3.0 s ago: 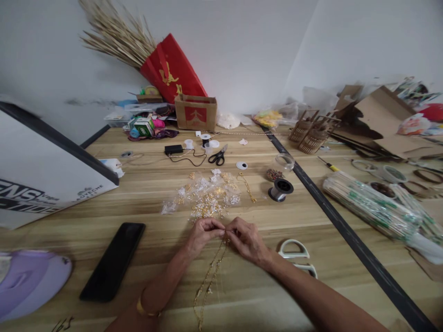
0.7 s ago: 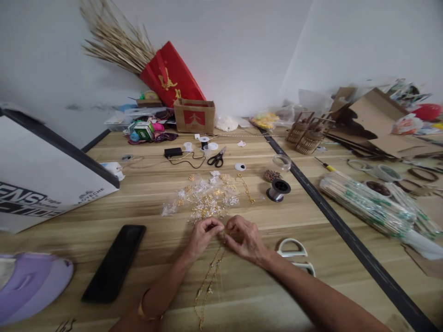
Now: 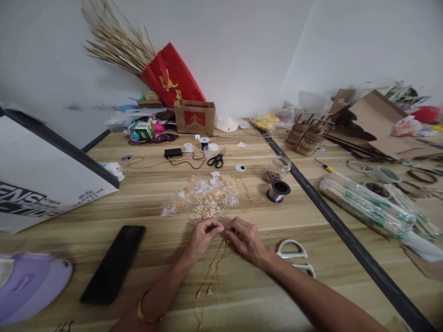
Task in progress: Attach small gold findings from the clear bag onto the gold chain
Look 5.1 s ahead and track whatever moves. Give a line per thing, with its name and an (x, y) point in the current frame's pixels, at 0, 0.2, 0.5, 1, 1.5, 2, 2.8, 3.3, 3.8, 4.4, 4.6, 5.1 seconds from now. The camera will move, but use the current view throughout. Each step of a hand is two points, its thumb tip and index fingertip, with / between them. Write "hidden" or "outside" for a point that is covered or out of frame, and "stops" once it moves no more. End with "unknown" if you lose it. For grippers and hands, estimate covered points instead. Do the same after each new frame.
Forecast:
left hand: (224, 228)/(222, 232) (224, 228)/(222, 232) (223, 226)/(220, 230) (227, 226)/(223, 235) (223, 226)/(220, 234) (223, 226)/(220, 235) (223, 226)/(219, 236) (223, 226)/(219, 236) (223, 226)/(220, 236) (223, 225)/(220, 235) (217, 219)/(217, 228) (210, 213)/(211, 220)

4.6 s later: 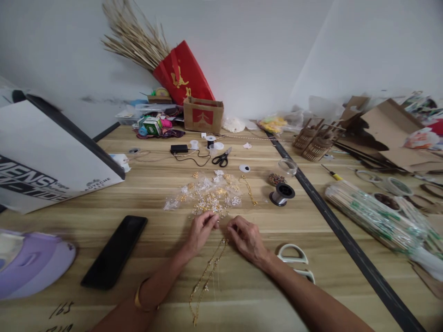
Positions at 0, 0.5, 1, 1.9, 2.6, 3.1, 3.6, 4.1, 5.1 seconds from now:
left hand: (219, 216)/(218, 225) (213, 210)/(213, 217) (212, 210)/(213, 217) (208, 206)/(210, 212) (212, 217)/(214, 218) (215, 216)/(216, 220) (216, 220)/(217, 225) (215, 219)/(216, 225) (228, 210)/(227, 214)
right hand: (231, 229)/(229, 232) (232, 223)/(232, 228) (232, 225)/(231, 229) (238, 215)/(239, 220) (237, 215)/(239, 220) (237, 215)/(239, 220) (237, 215)/(239, 220) (237, 215)/(239, 220) (245, 208)/(245, 214)

